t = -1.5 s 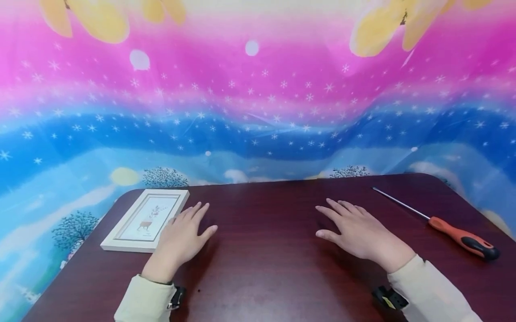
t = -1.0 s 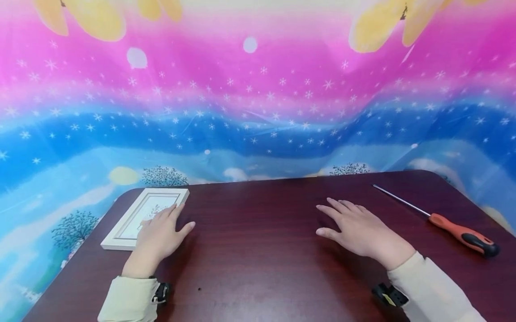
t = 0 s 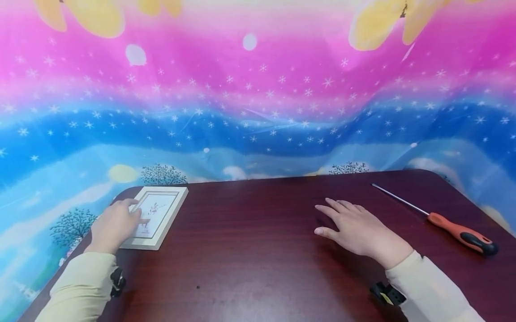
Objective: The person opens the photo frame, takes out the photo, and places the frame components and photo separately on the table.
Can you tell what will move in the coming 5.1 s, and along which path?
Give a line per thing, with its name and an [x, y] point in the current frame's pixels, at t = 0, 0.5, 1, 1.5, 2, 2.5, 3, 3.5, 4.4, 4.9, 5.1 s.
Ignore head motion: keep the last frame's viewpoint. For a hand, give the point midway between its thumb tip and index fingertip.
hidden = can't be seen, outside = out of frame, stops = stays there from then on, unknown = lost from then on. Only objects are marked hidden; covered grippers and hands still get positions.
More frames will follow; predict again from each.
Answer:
white wooden photo frame: [148, 216] [147, 217] [147, 217] [157, 218] [171, 219] [187, 217] [201, 216] [218, 215] [239, 211] [250, 210] [253, 210]
left hand: [140, 206] [124, 216] [120, 218] [131, 222] [146, 222] [163, 220] [178, 221] [195, 220] [216, 215] [227, 215] [230, 215]

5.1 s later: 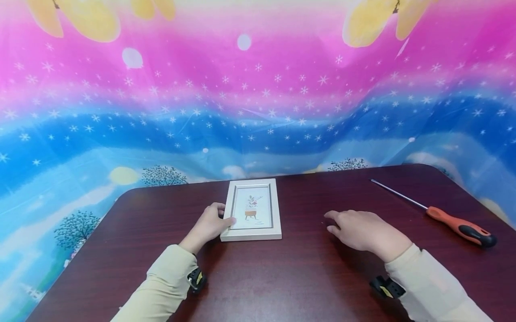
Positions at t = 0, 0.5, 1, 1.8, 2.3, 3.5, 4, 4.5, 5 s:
white wooden photo frame: [252, 208] [265, 208] [278, 207] [278, 206] [276, 207] [267, 201] [267, 196] stops
left hand: [230, 214] [245, 213] [258, 211] [259, 220] [256, 221] [245, 190] [249, 180] [256, 177] [263, 176]

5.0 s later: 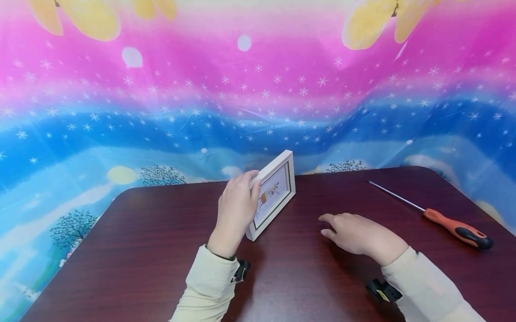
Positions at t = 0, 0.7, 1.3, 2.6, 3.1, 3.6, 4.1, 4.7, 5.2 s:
white wooden photo frame: [269, 194] [273, 195] [281, 193] [292, 198] [290, 200] [286, 202] [286, 205] [284, 213] [284, 213]
left hand: [262, 176] [271, 181] [280, 187] [283, 206] [281, 211] [275, 212] [277, 219] [275, 228] [279, 229]

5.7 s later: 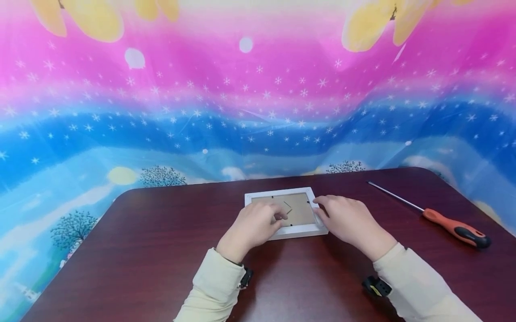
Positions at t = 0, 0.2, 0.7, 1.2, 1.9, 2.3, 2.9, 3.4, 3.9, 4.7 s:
left hand: [287, 220] [280, 221] [266, 216] stops
right hand: [318, 208] [319, 207] [345, 203] [382, 212] [421, 208] [435, 208] [447, 220] [442, 221] [444, 223] [441, 215]

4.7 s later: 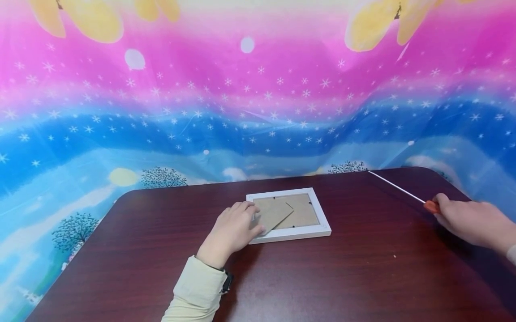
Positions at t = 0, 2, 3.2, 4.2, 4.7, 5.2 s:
orange-handled screwdriver: [431, 207] [387, 212] [361, 222] [340, 212] [334, 208] [340, 206]
right hand: [445, 216] [391, 215] [363, 224] [341, 213] [336, 211] [341, 209]

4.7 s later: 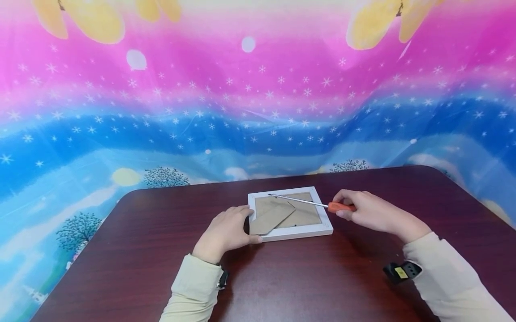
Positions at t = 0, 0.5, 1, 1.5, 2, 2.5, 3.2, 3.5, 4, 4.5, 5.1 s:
orange-handled screwdriver: [336, 207] [341, 205] [351, 198] [352, 199] [352, 199] [351, 201] [351, 201] [349, 203] [338, 208] [328, 211] [321, 210]
left hand: [261, 225] [262, 222] [266, 211] [261, 208] [256, 212] [247, 220] [255, 220] [253, 218] [255, 223] stops
right hand: [338, 210] [343, 208] [353, 203] [355, 203] [355, 203] [353, 205] [354, 205] [351, 207] [339, 211] [329, 215] [323, 214]

